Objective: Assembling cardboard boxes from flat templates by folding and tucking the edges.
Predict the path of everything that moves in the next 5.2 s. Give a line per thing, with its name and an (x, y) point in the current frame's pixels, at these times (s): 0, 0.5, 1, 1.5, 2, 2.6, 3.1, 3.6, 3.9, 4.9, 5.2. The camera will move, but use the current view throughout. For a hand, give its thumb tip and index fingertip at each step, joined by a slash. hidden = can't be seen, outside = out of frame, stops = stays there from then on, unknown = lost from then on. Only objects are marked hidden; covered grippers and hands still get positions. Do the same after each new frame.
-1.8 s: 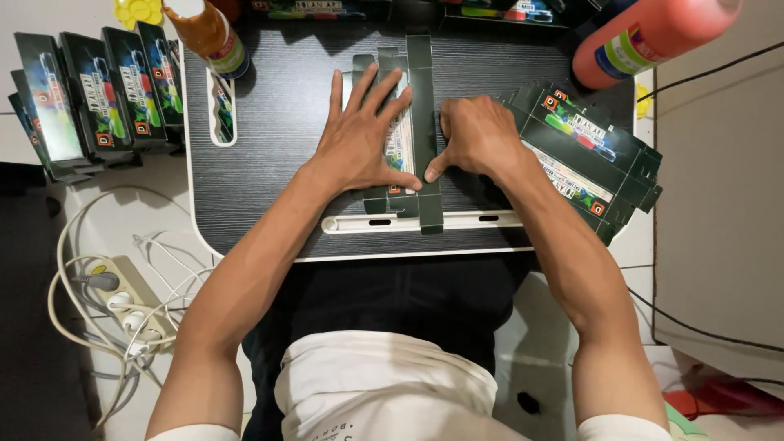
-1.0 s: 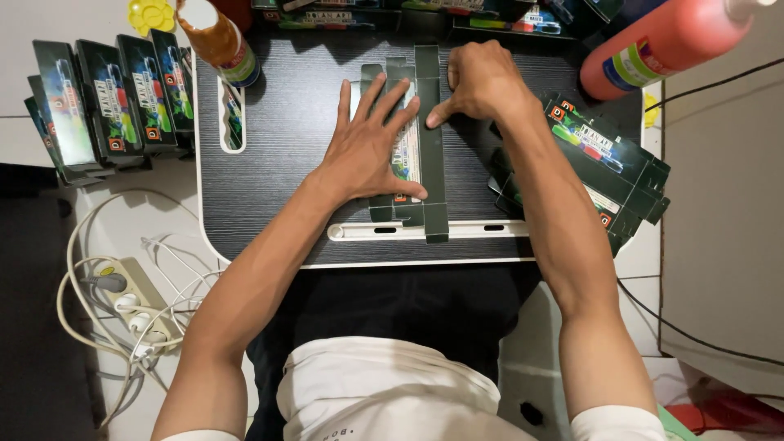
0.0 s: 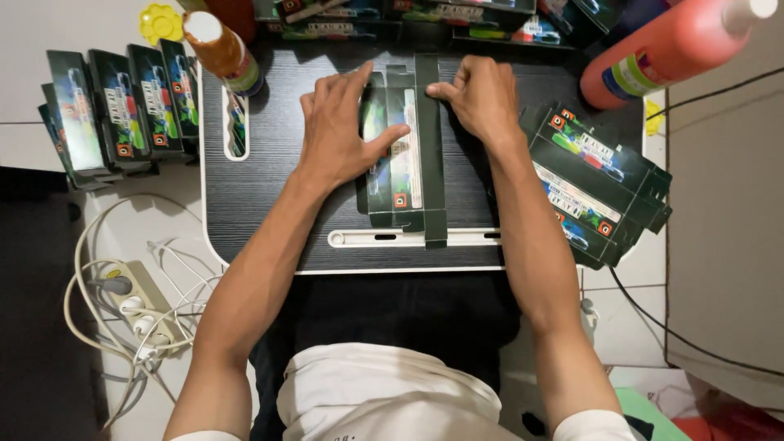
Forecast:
flat cardboard box template, dark green printed outside and white inside: (403, 151) (403, 158) (422, 157) (428, 151) (429, 135) (404, 142) (424, 163) (431, 165) (431, 165) (436, 164) (441, 162)
left hand: (408, 132)/(370, 65) (390, 110)/(355, 52) (408, 125)/(369, 46) (395, 116)/(369, 63) (379, 101)/(382, 99) (382, 108)/(371, 84) (371, 111)/(360, 66) (371, 111)/(370, 86) (368, 113)/(371, 97) (384, 127)/(377, 125) (388, 122)/(380, 125)
right hand: (433, 90)/(462, 100) (429, 98)/(455, 102) (452, 64)/(426, 106) (444, 108)/(434, 70) (464, 92)/(462, 52) (457, 107)/(461, 90) (449, 104)/(448, 97) (396, 129)/(391, 99) (395, 126)/(399, 93) (400, 133)/(381, 112) (395, 127)/(382, 116)

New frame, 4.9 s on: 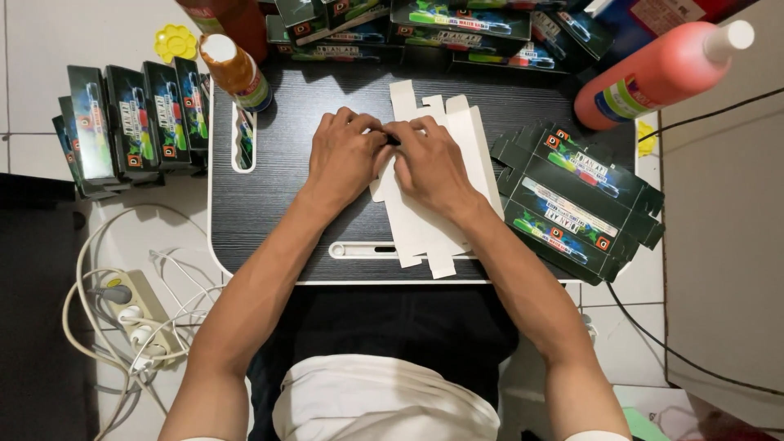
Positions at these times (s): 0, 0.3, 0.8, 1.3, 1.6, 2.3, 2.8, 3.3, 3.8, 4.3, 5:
flat cardboard box template, dark green printed outside and white inside: (439, 181) (443, 179) (442, 177) (443, 178) (444, 178) (442, 176) (426, 180) stops
left hand: (389, 145)/(383, 143) (393, 141)/(385, 143) (392, 144)/(379, 145) (391, 146)/(379, 144) (392, 142)/(380, 145) (389, 148)/(379, 142) (381, 126)/(378, 122) (370, 132)/(379, 97) (365, 124)/(365, 104) (386, 142)/(384, 136) (393, 145)/(383, 140)
right hand: (404, 151)/(387, 131) (400, 145)/(387, 134) (398, 143)/(394, 129) (399, 143)/(392, 129) (401, 142)/(392, 129) (405, 139)/(396, 127) (424, 139)/(423, 120) (415, 153)/(418, 99) (416, 154)/(406, 145) (418, 156)/(402, 142) (412, 150)/(401, 136)

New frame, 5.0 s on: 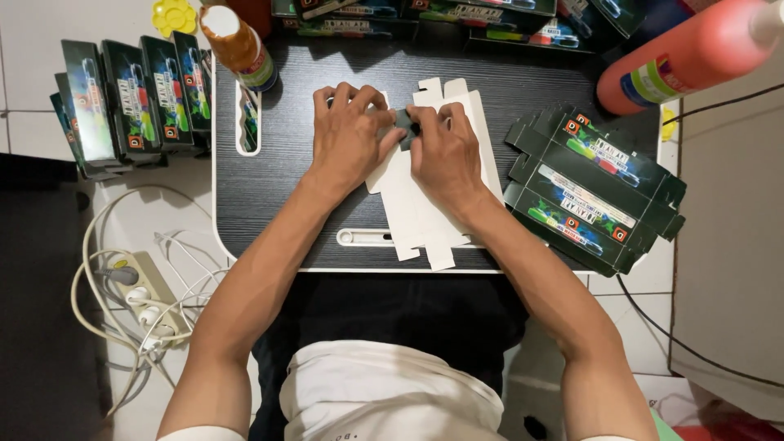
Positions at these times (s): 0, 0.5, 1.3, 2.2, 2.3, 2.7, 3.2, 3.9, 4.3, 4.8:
flat cardboard box template, dark green printed outside and white inside: (434, 169) (433, 172) (433, 170) (418, 180) (412, 179) stops
left hand: (402, 127)/(392, 121) (401, 129)/(392, 125) (403, 131)/(392, 122) (376, 95)/(374, 60) (368, 93)/(366, 55) (393, 102)/(390, 88) (395, 120)/(403, 106) (407, 132)/(401, 131) stops
right hand: (423, 132)/(411, 118) (414, 135)/(400, 115) (424, 131)/(410, 122) (439, 121)/(456, 78) (440, 121)/(455, 80) (437, 119)/(445, 87) (424, 129)/(418, 105) (412, 137)/(401, 127) (420, 137)/(409, 124) (429, 129)/(419, 119)

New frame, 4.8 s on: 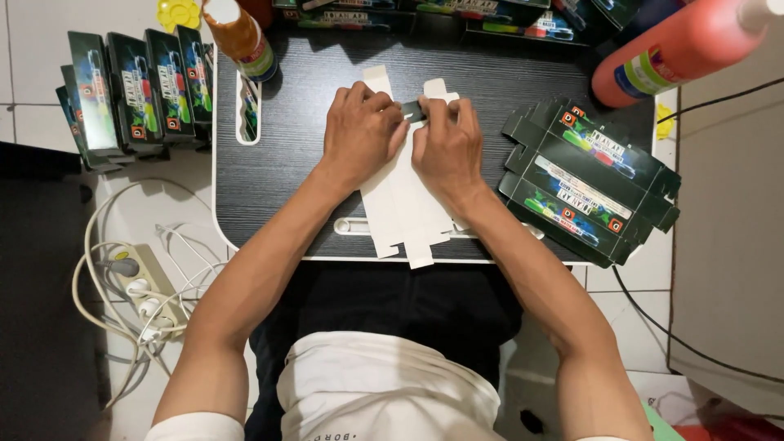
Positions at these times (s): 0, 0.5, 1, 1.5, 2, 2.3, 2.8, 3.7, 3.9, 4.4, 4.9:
flat cardboard box template, dark green printed outside and white inside: (409, 169) (409, 169) (411, 173) (408, 181) (406, 177) (406, 175) (407, 176) (408, 171) (408, 173) (426, 138) (460, 77)
left hand: (404, 117)/(397, 119) (406, 121)/(396, 121) (407, 119)/(405, 100) (393, 104)/(395, 67) (412, 120)/(417, 115) (415, 120)/(415, 118) (418, 120)/(412, 119) (414, 114)/(409, 117) (413, 119)/(413, 113) (391, 85)/(385, 56) (366, 76)/(370, 55)
right hand: (429, 120)/(419, 110) (427, 123)/(413, 111) (442, 109)/(436, 94) (440, 119)/(441, 80) (440, 117)/(429, 116) (431, 123)/(421, 107) (432, 119)/(429, 105) (437, 113)/(431, 101) (444, 115)/(437, 97) (477, 88)/(481, 90) (649, 114)/(574, 83)

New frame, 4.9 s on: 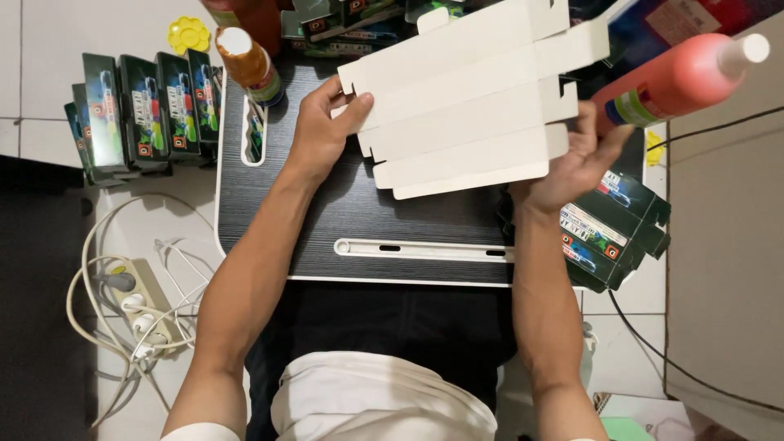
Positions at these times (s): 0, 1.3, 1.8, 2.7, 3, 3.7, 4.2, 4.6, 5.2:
flat cardboard box template, dark green printed outside and white inside: (456, 105) (407, 187) (406, 192) (406, 190) (406, 189) (407, 188) (406, 187) (402, 189) (406, 197)
left hand: (368, 101)/(372, 82) (405, 137)/(409, 124) (415, 149)/(413, 133) (416, 146)/(410, 136) (416, 146)/(411, 135) (417, 146)/(412, 134) (416, 145)/(412, 132) (408, 132)/(408, 117) (407, 134)/(385, 79)
right hand: (628, 143)/(560, 113) (438, 160)/(448, 150) (422, 154)/(416, 130) (430, 139)/(424, 121) (431, 142)/(420, 124) (430, 143)/(416, 120) (431, 140)/(426, 119) (431, 142)/(428, 118) (441, 130)/(443, 128)

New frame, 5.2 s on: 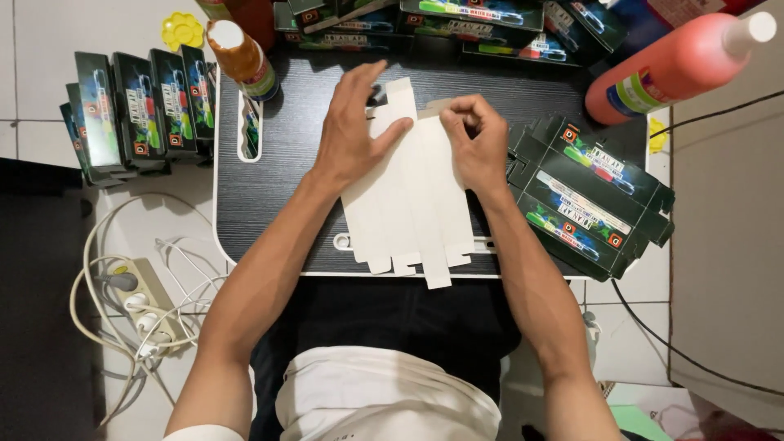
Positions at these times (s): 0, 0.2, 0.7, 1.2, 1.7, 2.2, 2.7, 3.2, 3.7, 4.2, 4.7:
left hand: (407, 121)/(383, 62) (402, 132)/(383, 68) (392, 134)/(406, 127) (407, 145)/(401, 132) (413, 146)/(402, 135) (412, 141)/(402, 136) (409, 138)/(400, 134) (409, 138)/(400, 134) (420, 155)/(400, 132) (413, 136)/(412, 131) (412, 139)/(410, 131)
right hand: (442, 115)/(444, 113) (444, 118)/(446, 114) (447, 119)/(451, 105) (415, 137)/(432, 121) (416, 138)/(404, 130) (420, 141)/(414, 132) (423, 140)/(418, 127) (422, 141)/(415, 130) (438, 135)/(427, 127) (430, 143)/(422, 128) (423, 134)/(422, 134)

